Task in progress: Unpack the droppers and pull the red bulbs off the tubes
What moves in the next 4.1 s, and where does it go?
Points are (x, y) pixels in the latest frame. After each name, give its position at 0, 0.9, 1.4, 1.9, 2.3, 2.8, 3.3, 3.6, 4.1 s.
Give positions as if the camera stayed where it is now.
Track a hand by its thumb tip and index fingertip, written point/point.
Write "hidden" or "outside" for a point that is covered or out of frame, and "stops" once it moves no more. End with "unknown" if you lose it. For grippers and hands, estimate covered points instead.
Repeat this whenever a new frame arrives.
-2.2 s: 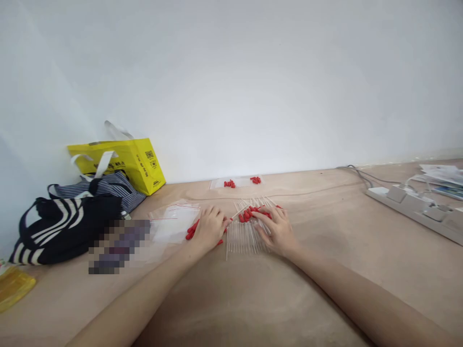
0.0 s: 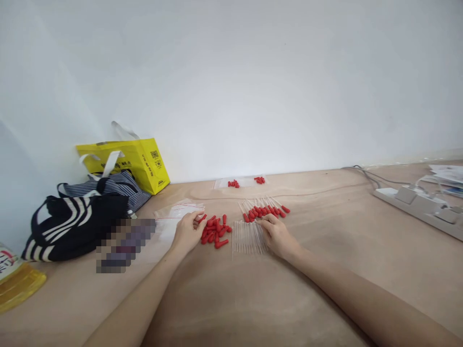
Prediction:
red rubber bulb: hidden hidden (247, 218) (237, 229) (239, 233) (242, 240) (234, 237) (216, 221) (203, 221)
clear dropper tube: hidden hidden (244, 207) (250, 228) (249, 233) (250, 240) (259, 235) (261, 217) (263, 224)
left hand: (205, 220)/(205, 214) (245, 213)/(244, 210) (243, 212)/(243, 209) (232, 231)/(232, 229) (239, 235)/(242, 230) (235, 239)/(240, 241) (226, 240)/(233, 241) (213, 225)/(217, 219) (208, 222)/(202, 221)
right hand: (265, 227)/(254, 225) (271, 217)/(270, 221) (275, 214)/(274, 218) (253, 234)/(248, 221) (254, 234)/(247, 232) (252, 238)/(251, 241) (266, 231)/(263, 235) (270, 221)/(262, 218) (268, 228)/(259, 229)

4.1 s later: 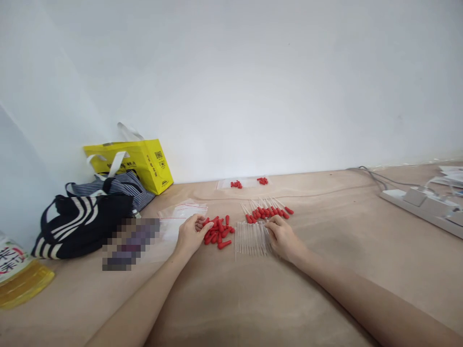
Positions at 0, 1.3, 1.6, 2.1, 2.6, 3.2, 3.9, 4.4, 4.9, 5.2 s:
red rubber bulb: hidden hidden hidden (238, 222) (241, 241) (244, 246) (228, 222) (198, 218) hidden hidden
clear dropper tube: hidden hidden hidden hidden (251, 240) (254, 246) (263, 220) (257, 231) hidden hidden
left hand: (211, 222)/(206, 222) (263, 206)/(257, 213) (262, 209)/(258, 215) (242, 209)/(242, 215) (248, 244)/(244, 241) (244, 245)/(243, 247) (230, 225)/(233, 224) (208, 218)/(204, 220) (202, 211)/(201, 215) (223, 212)/(222, 212)
right hand: (272, 229)/(262, 230) (265, 255)/(259, 223) (265, 255)/(259, 221) (271, 223)/(268, 214) (254, 241)/(250, 237) (259, 245)/(257, 248) (271, 228)/(261, 220) (258, 230)/(255, 233) (246, 249)/(249, 234) (265, 221)/(266, 226)

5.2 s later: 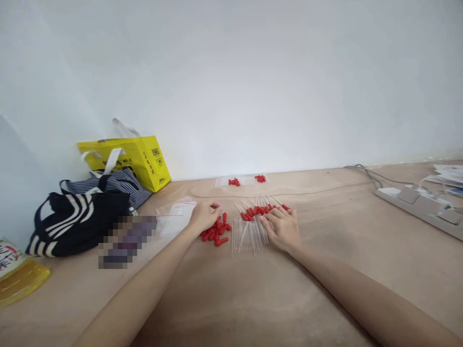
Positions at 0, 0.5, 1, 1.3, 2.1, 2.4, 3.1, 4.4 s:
red rubber bulb: hidden hidden hidden (239, 223) (243, 240) (232, 230) (187, 220) hidden
clear dropper tube: hidden hidden hidden (248, 218) (250, 241) (253, 229) (254, 235) hidden
right hand: (262, 219)/(262, 223) (269, 212)/(271, 220) (269, 214)/(267, 215) (255, 228)/(251, 215) (257, 236)/(253, 239) (260, 230)/(252, 226) (256, 234)/(252, 240) (269, 215)/(270, 221)

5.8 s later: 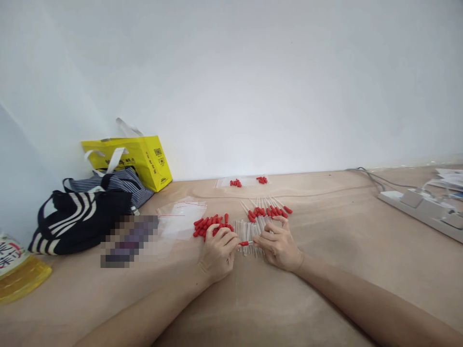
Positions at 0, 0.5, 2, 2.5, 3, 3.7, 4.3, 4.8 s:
red rubber bulb: hidden hidden hidden hidden hidden (256, 250) (247, 237) (246, 243)
clear dropper tube: hidden hidden hidden hidden hidden (255, 234) (257, 237) (254, 243)
left hand: (237, 245)/(241, 247) (233, 242)/(238, 245) (190, 214)/(189, 218) (246, 206)/(241, 211) unknown
right hand: (257, 241)/(255, 244) (260, 239)/(257, 241) (252, 240)/(252, 236) (257, 280)/(266, 248) (254, 260)/(265, 240) (259, 238)/(249, 237) (257, 234)/(251, 232) (256, 241)/(257, 245)

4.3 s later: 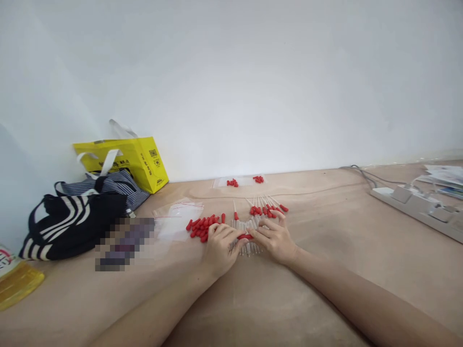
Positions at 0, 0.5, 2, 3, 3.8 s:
red rubber bulb: (236, 216) (236, 216) (236, 216) (233, 215) (242, 240)
clear dropper tube: (234, 205) (234, 205) (234, 205) (243, 210) (251, 239)
left hand: (245, 239)/(245, 236) (236, 243)/(239, 247) (185, 214)/(189, 219) (236, 216)/(234, 216) (242, 240)/(243, 242)
right hand: (253, 234)/(248, 231) (253, 240)/(254, 244) (257, 233)/(253, 234) (266, 221)/(262, 209) (255, 239)/(253, 242)

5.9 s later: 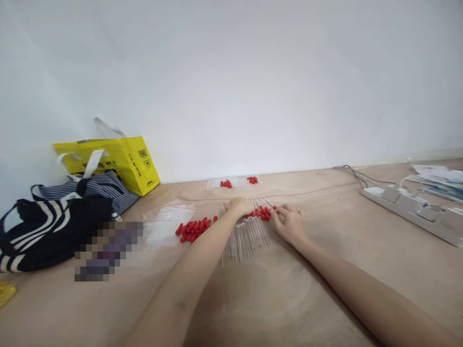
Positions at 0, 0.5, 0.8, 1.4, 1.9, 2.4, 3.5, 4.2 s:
red rubber bulb: hidden (225, 233) (230, 241) (226, 248) (184, 220) (178, 227) hidden hidden
clear dropper tube: hidden (242, 232) (240, 239) (242, 244) (250, 223) (243, 232) hidden hidden
clear dropper with red bulb: hidden (244, 210) (244, 210) (244, 210) (244, 210) (244, 210) hidden (237, 230)
right hand: (272, 211)/(272, 217) (250, 238)/(246, 223) (244, 242)/(238, 239) (250, 242)/(249, 244) (253, 230)/(244, 227) (244, 238)/(240, 240) (265, 215)/(266, 220) (247, 231)/(245, 228)

